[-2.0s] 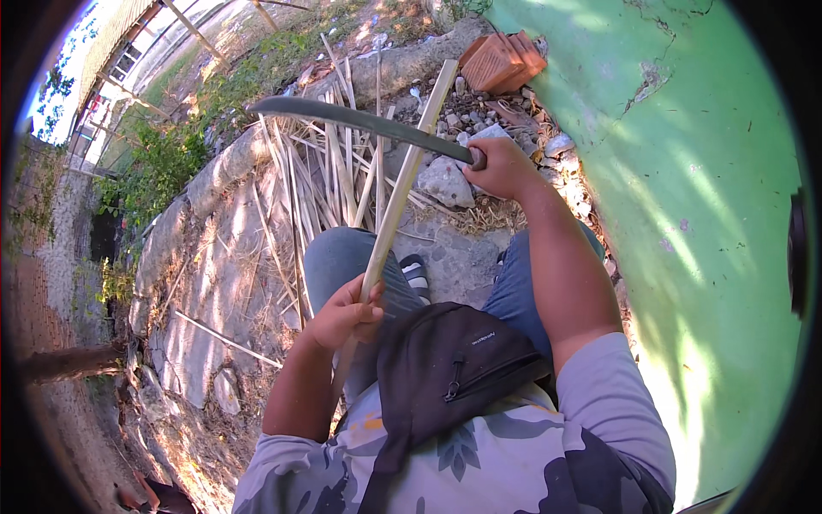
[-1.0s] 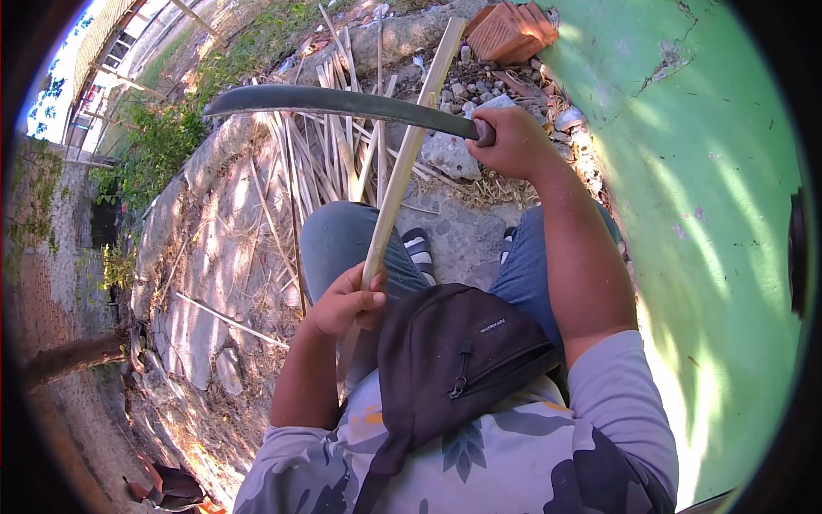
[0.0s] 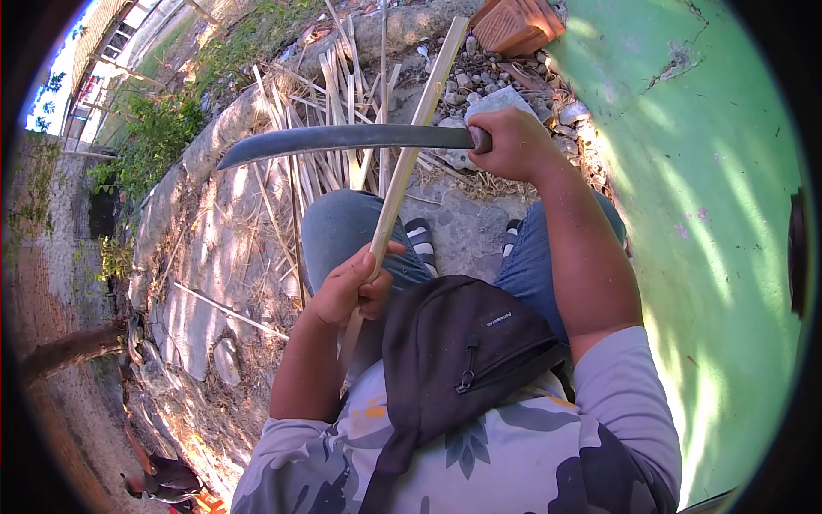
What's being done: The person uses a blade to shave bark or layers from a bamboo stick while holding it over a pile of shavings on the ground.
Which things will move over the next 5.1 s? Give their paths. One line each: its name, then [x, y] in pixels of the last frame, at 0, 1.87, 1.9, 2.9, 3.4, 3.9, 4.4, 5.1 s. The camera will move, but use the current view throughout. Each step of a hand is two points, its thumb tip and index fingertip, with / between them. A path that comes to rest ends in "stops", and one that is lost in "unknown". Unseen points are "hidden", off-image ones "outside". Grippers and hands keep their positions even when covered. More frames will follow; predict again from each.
long steel machete: [356, 136] [387, 94] [384, 97] [355, 177] [351, 153] [389, 83] [412, 57] [434, 47]
pale bamboo strip: [393, 203] [398, 204] [396, 206] [393, 203] [394, 205] [404, 206] [408, 207] [410, 212]
left hand: [368, 256]/[396, 256] [388, 264]/[388, 259] [387, 263]/[387, 259] [388, 265]/[382, 259] [388, 262]/[383, 259] [393, 276]/[388, 263] [399, 274]/[393, 263] [401, 273]/[394, 264]
right hand: [475, 150]/[472, 133] [488, 136]/[488, 129] [487, 137]/[486, 131] [464, 149]/[470, 142] [465, 156]/[466, 147] [484, 135]/[488, 125] [491, 122]/[496, 116] [503, 120]/[505, 116]

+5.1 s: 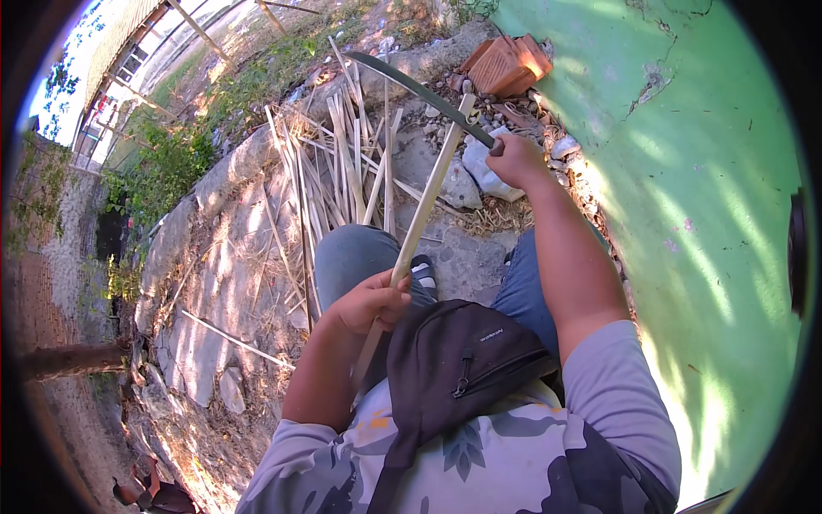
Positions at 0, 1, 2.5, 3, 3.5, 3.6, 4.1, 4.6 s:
long steel machete: [428, 95] [379, 153] [376, 169] [424, 88] [451, 70] [446, 80] [411, 109] [501, 54]
right hand: [491, 158]/[493, 155] [473, 178]/[477, 171] [477, 176]/[477, 168] [492, 152]/[494, 146] [499, 147]/[505, 146] [498, 148]/[505, 145] [498, 146]/[502, 146] [509, 127]/[516, 127]

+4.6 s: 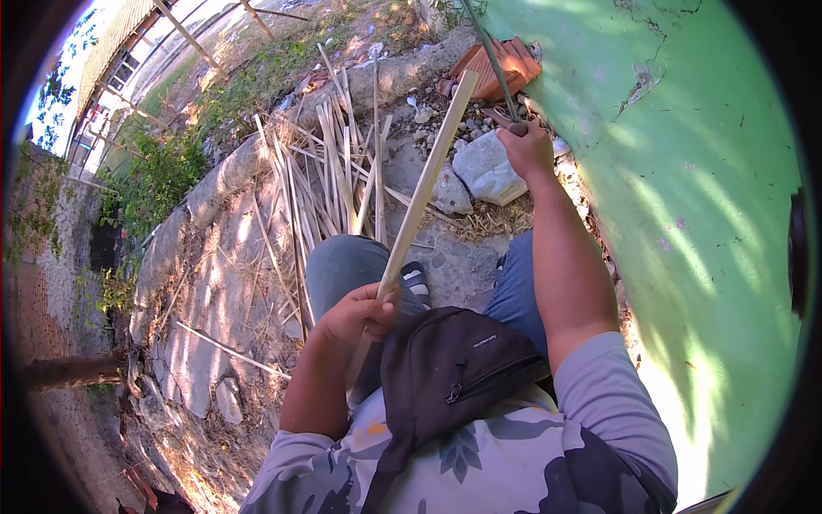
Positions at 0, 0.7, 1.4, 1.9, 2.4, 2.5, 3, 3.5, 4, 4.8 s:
long steel machete: [492, 59] [348, 237] [358, 187] [360, 179] [360, 172] [366, 173] [373, 156] [351, 197] [348, 219] [364, 144]
pale bamboo strip: [405, 238] [390, 248] [392, 249] [394, 252] [395, 253] [396, 255] [396, 256] [395, 250] [395, 255] [386, 248]
left hand: [387, 307]/[383, 302] [393, 289]/[389, 290] [393, 287]/[392, 285] [399, 291]/[394, 286] [399, 293]/[395, 288] [399, 292]/[395, 286] [398, 296]/[397, 288] [396, 298]/[392, 290] [399, 297]/[394, 291] [382, 297]/[386, 286]
right hand: [500, 132]/[507, 132] [445, 216]/[445, 212] [449, 212]/[448, 209] [447, 208]/[447, 206] [446, 208]/[446, 204] [449, 200]/[448, 196] [452, 195]/[454, 191] [445, 207]/[444, 204] [445, 212]/[444, 207] [446, 196]/[450, 192]

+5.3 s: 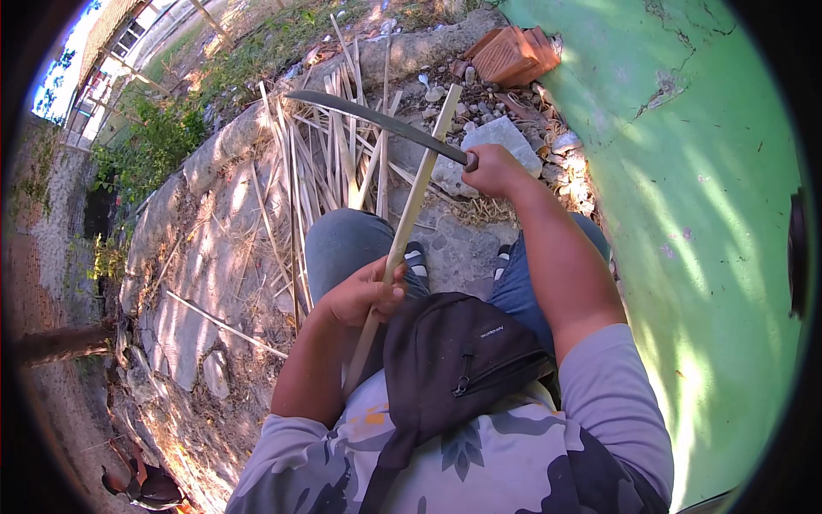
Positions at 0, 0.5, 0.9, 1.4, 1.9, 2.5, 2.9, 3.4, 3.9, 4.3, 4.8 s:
long steel machete: [385, 122] [391, 107] [343, 192] [340, 180] [364, 126] [406, 77] [352, 179] [346, 190] [353, 164] [374, 134] [341, 198]
pale bamboo strip: [402, 236] [404, 235] [392, 235] [380, 253] [387, 251] [380, 260] [388, 223] stops
left hand: [398, 294]/[399, 275] [401, 305]/[397, 284] [383, 310]/[378, 289] [378, 343]/[371, 320] [382, 331]/[376, 321] [381, 326]/[375, 326] [405, 251]/[396, 255] [418, 240]/[400, 244] [419, 248]/[399, 245] [420, 255]/[402, 243] [419, 257]/[401, 242]
right hand: [464, 174]/[468, 171] [470, 166]/[473, 162] [456, 190]/[457, 179] [453, 186]/[456, 177] [466, 166]/[467, 163] [470, 155]/[476, 151] [459, 185]/[462, 179] [448, 200]/[446, 196] [447, 195]/[448, 191] [455, 188]/[456, 185] [441, 206]/[443, 205]

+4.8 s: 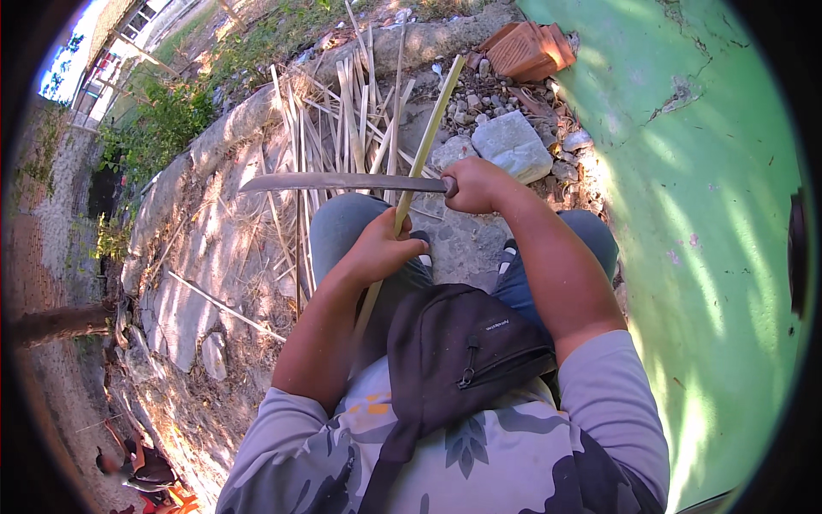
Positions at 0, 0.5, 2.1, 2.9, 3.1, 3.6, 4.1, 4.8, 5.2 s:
long steel machete: [349, 181] [349, 182] [351, 168] [369, 135] [409, 96] [372, 135] [373, 141] [366, 134] [351, 164]
right hand: [451, 193]/[453, 192] [450, 192]/[451, 191] [448, 192]/[448, 188] [458, 190]/[457, 183] [469, 167]/[477, 166] [457, 181]/[466, 169] [461, 166]/[474, 157] [453, 174]/[458, 171] [448, 176]/[454, 176]

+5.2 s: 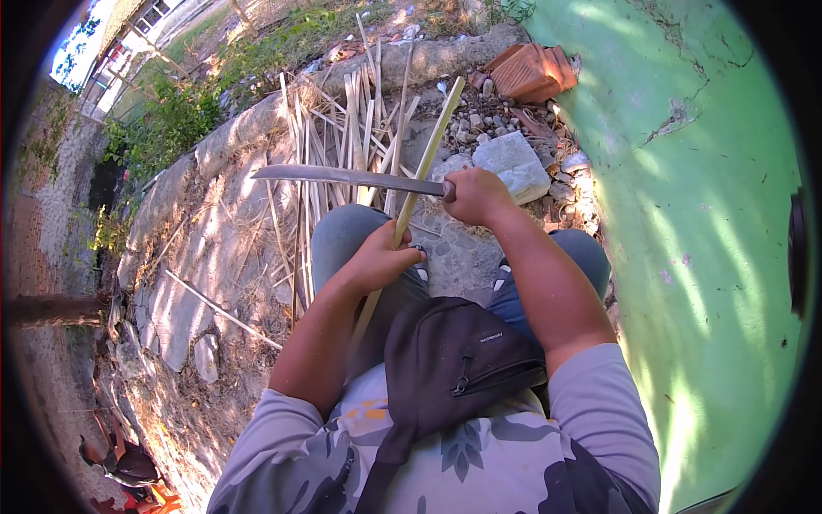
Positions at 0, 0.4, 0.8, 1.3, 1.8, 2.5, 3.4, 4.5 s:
long steel machete: [355, 177] [348, 188] [339, 208] [351, 194] [359, 165] [353, 165] [378, 143] [363, 189]
right hand: [448, 194]/[453, 194] [444, 199]/[450, 199] [438, 205]/[445, 202] [445, 200]/[450, 197] [448, 195]/[454, 193] [444, 197]/[452, 193] [461, 181]/[466, 182] [460, 187]/[466, 180]

